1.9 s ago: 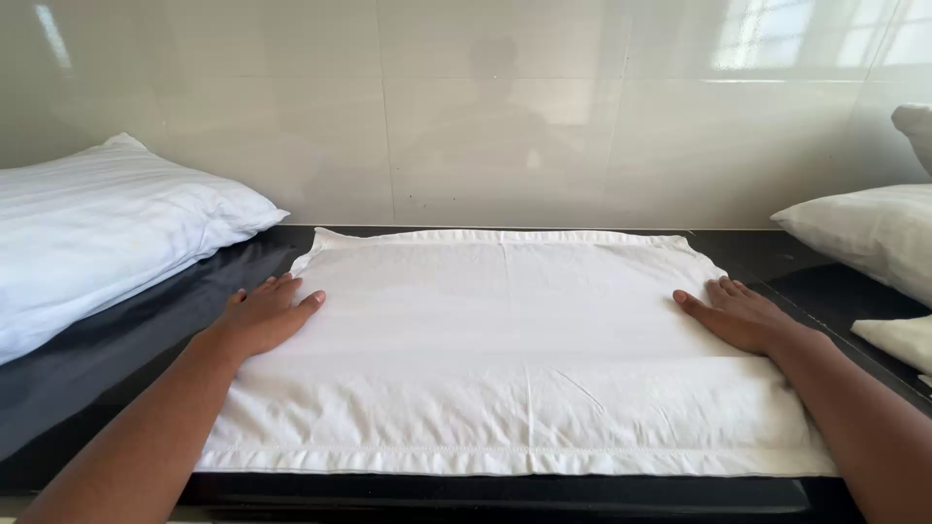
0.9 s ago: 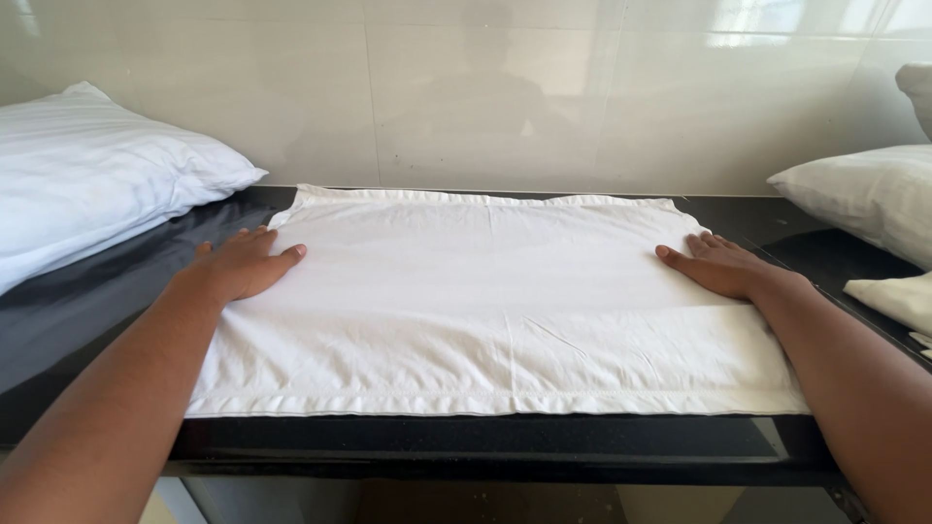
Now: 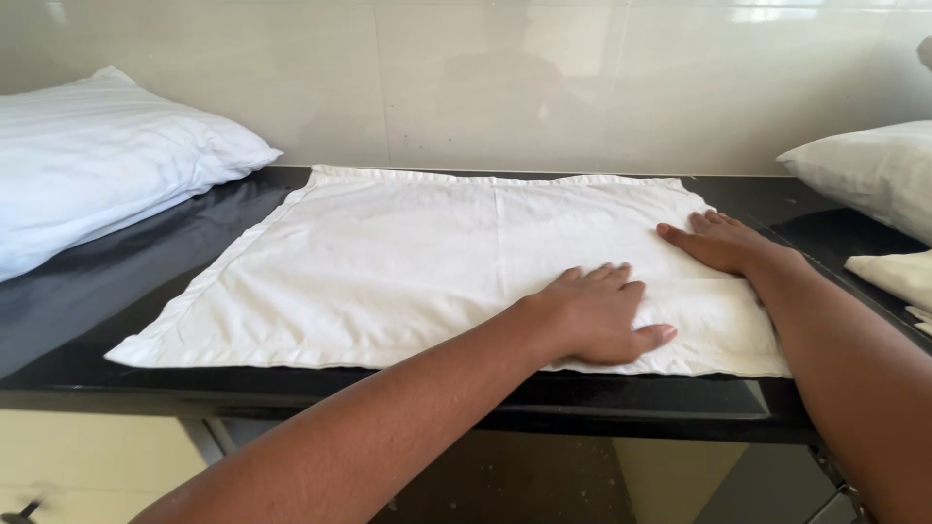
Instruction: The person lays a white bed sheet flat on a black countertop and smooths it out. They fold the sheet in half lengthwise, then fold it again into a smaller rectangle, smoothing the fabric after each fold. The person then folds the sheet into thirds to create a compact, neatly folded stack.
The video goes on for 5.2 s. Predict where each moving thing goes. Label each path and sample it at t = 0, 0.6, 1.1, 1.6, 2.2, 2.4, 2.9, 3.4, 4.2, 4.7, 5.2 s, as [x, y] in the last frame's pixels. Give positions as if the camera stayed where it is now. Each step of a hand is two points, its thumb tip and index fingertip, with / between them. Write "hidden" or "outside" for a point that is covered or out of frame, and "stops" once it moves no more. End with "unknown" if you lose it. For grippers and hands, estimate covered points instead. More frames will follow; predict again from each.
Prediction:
left hand: [669, 330]/[638, 281] [333, 291]/[327, 255] [263, 261]/[251, 240] [470, 236]/[452, 218] [512, 237]/[497, 217] [506, 241]/[494, 220] [504, 241]/[494, 219] [508, 239]/[497, 218] [514, 244]/[488, 217] [510, 241]/[486, 209] [462, 226]/[430, 210]
right hand: [661, 230]/[694, 215] [658, 229]/[689, 217] [663, 227]/[692, 214] [663, 227]/[696, 213] [683, 224]/[716, 208] [668, 222]/[696, 197] [619, 293]/[622, 253] [758, 288]/[774, 262] [713, 247]/[787, 276] [604, 246]/[620, 225] [699, 247]/[716, 229]

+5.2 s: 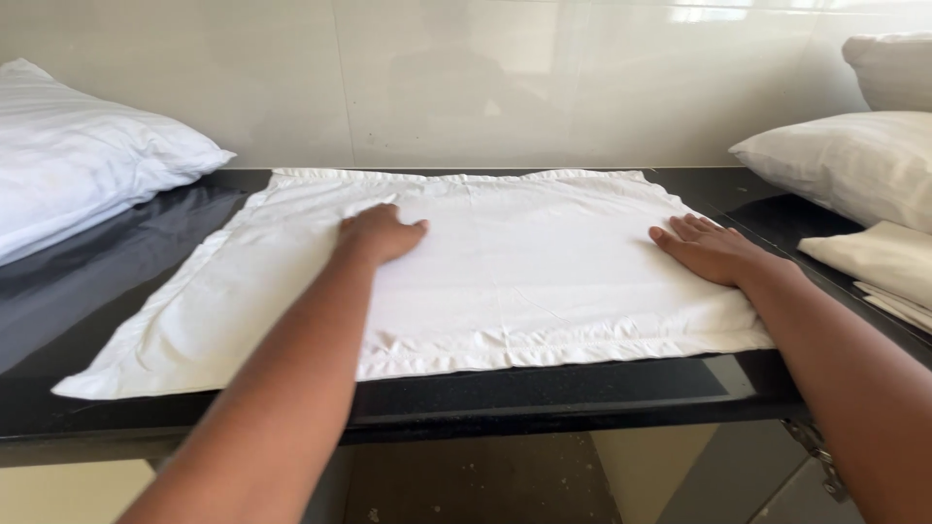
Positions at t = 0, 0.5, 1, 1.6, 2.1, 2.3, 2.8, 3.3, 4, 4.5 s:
white pillowcase-sized sheet: [475, 259] [470, 256] [471, 262] [477, 261] [469, 275] [476, 278] [478, 282] [487, 287] [487, 291] [481, 297]
left hand: [426, 226]/[391, 211] [299, 224]/[288, 209] [296, 214]/[287, 190] [338, 220]/[322, 202] [333, 246]/[313, 220] [330, 250]/[310, 224] [332, 249]/[310, 222] [341, 251]/[317, 222] [336, 251]/[314, 222] [426, 229]/[417, 214]
right hand: [657, 237]/[671, 219] [643, 237]/[668, 219] [644, 238]/[668, 220] [653, 239]/[674, 220] [655, 257]/[668, 234] [660, 259]/[674, 237] [667, 263]/[681, 240] [582, 229]/[609, 210] [587, 211]/[603, 198] [592, 212]/[590, 208]

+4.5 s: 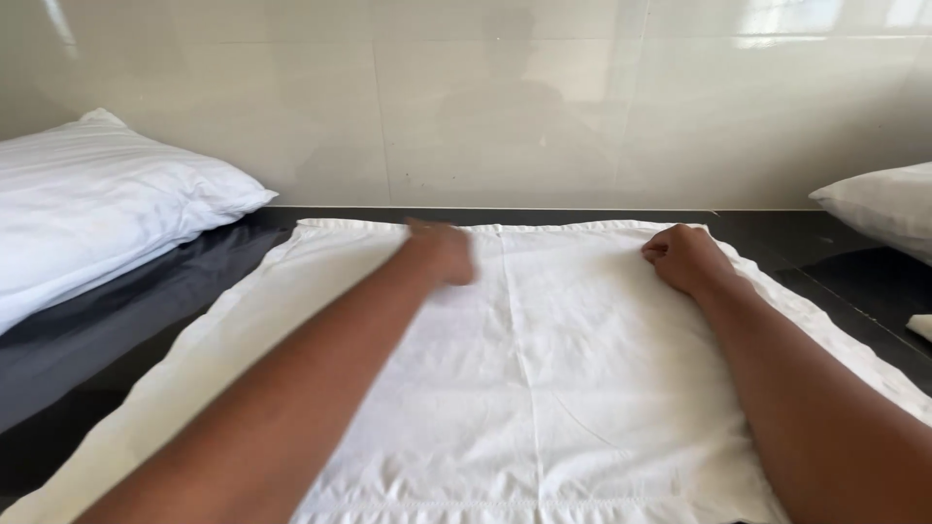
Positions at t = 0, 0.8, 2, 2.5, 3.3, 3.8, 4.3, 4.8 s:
white pillowcase-sized sheet: [518, 346] [529, 346] [542, 344] [546, 346] [539, 340] [526, 338] stops
left hand: [461, 270]/[452, 252] [352, 234]/[330, 215] [487, 263]/[487, 250] [411, 247]/[399, 225] [465, 251]/[458, 232] [384, 241]/[376, 218] [361, 227]/[350, 226] [372, 234]/[362, 227]
right hand: [650, 256]/[647, 250] [658, 249]/[690, 236] [585, 259]/[598, 232] [663, 251]/[689, 237] [602, 251]/[630, 223] [666, 240]/[691, 227] [652, 237]/[688, 208] [656, 244]/[684, 230]

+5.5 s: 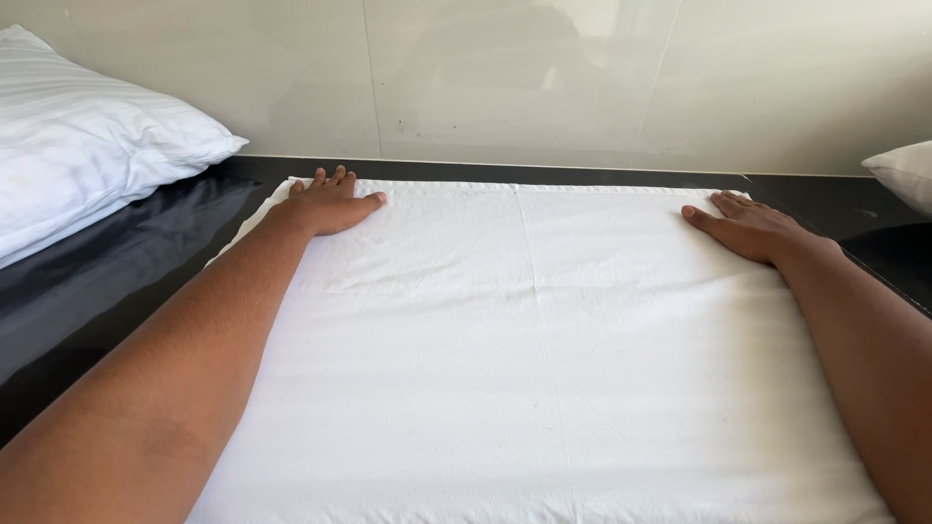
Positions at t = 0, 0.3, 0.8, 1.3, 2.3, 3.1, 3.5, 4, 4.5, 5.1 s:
white pillowcase-sized sheet: [539, 314] [537, 311] [537, 310] [537, 311] [535, 311] [493, 313] [504, 317] [519, 310] stops
left hand: [379, 200]/[349, 174] [379, 196]/[349, 170] [381, 196]/[352, 169] [382, 195]/[353, 170] [382, 196]/[355, 169] [356, 187]/[319, 190] [588, 300]/[553, 244] [238, 354]/[245, 295] [287, 279]/[255, 241] [258, 210]/[258, 176]
right hand: [688, 214]/[716, 197] [686, 213]/[715, 196] [687, 213]/[716, 197] [687, 213]/[716, 196] [680, 215]/[710, 174] [653, 216]/[680, 197] [659, 217]/[684, 198] [667, 216]/[687, 198] [666, 216]/[688, 198] [672, 215]/[695, 197]

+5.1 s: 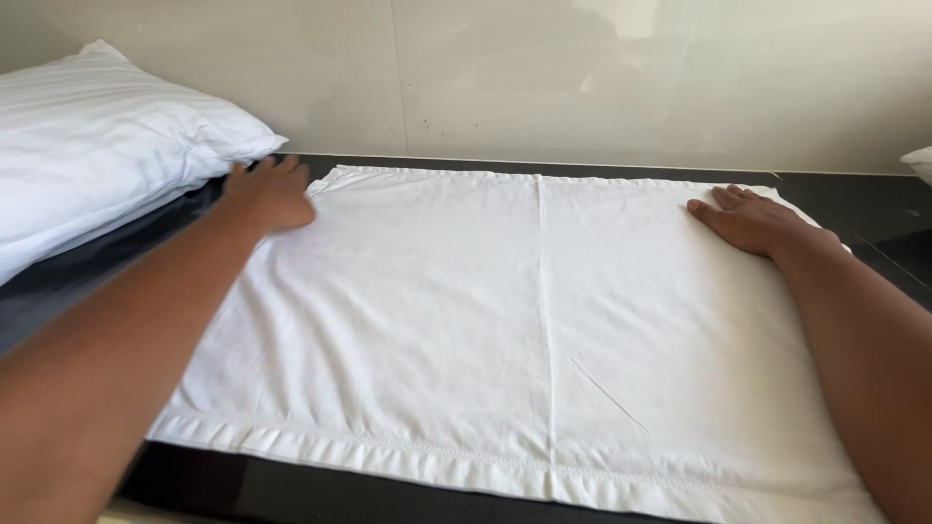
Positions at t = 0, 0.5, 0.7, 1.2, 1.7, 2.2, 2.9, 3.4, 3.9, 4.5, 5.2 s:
white pillowcase-sized sheet: [545, 300] [551, 296] [557, 295] [555, 295] [527, 298] [539, 302] [565, 302] [562, 300] [559, 291] [557, 292] [550, 301]
left hand: [301, 201]/[301, 171] [360, 181]/[356, 164] [357, 182]/[345, 163] [378, 184]/[368, 182] [359, 179]/[343, 166] [412, 228]/[402, 205] [427, 226]/[414, 204] [432, 223]/[420, 201] [425, 220]/[414, 196] [425, 208]/[400, 223] [456, 260]/[451, 241]
right hand: [693, 207]/[719, 191] [703, 209]/[721, 192] [704, 207]/[724, 189] [700, 206]/[721, 191] [680, 205]/[706, 190] [689, 211]/[713, 192] [701, 221]/[718, 221] [653, 262]/[671, 241] [621, 281]/[655, 242] [621, 278]/[661, 252] [632, 277]/[671, 257]

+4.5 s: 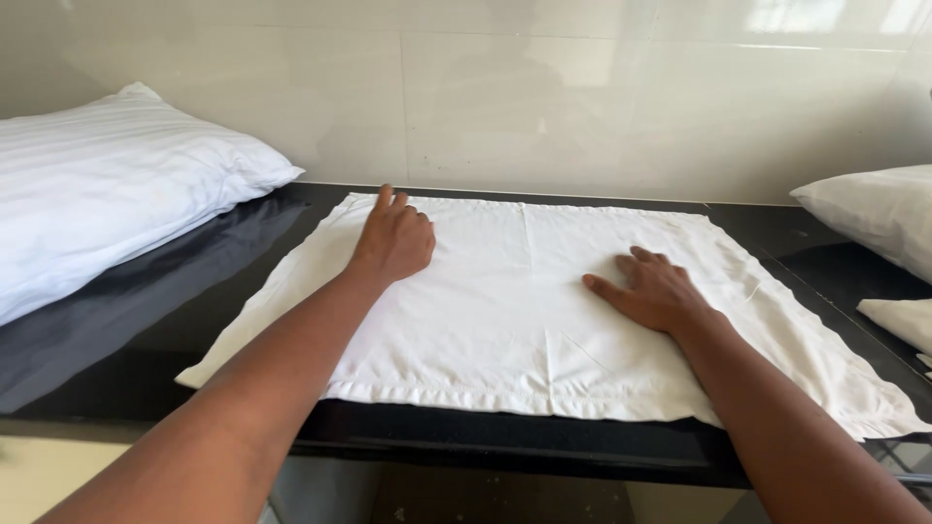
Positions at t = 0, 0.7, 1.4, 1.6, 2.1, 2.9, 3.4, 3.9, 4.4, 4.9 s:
left hand: [429, 227]/[407, 240] [456, 269]/[450, 254] [454, 278]/[449, 259] [452, 278]/[449, 259] [450, 277]/[447, 258] [439, 272]/[430, 258] [444, 270]/[434, 255] stops
right hand: [588, 282]/[619, 263] [597, 282]/[628, 267] [603, 282]/[629, 270] [602, 283]/[628, 270] [600, 281]/[626, 270] [610, 280]/[639, 271] [615, 282]/[640, 267] [620, 281]/[645, 265] stops

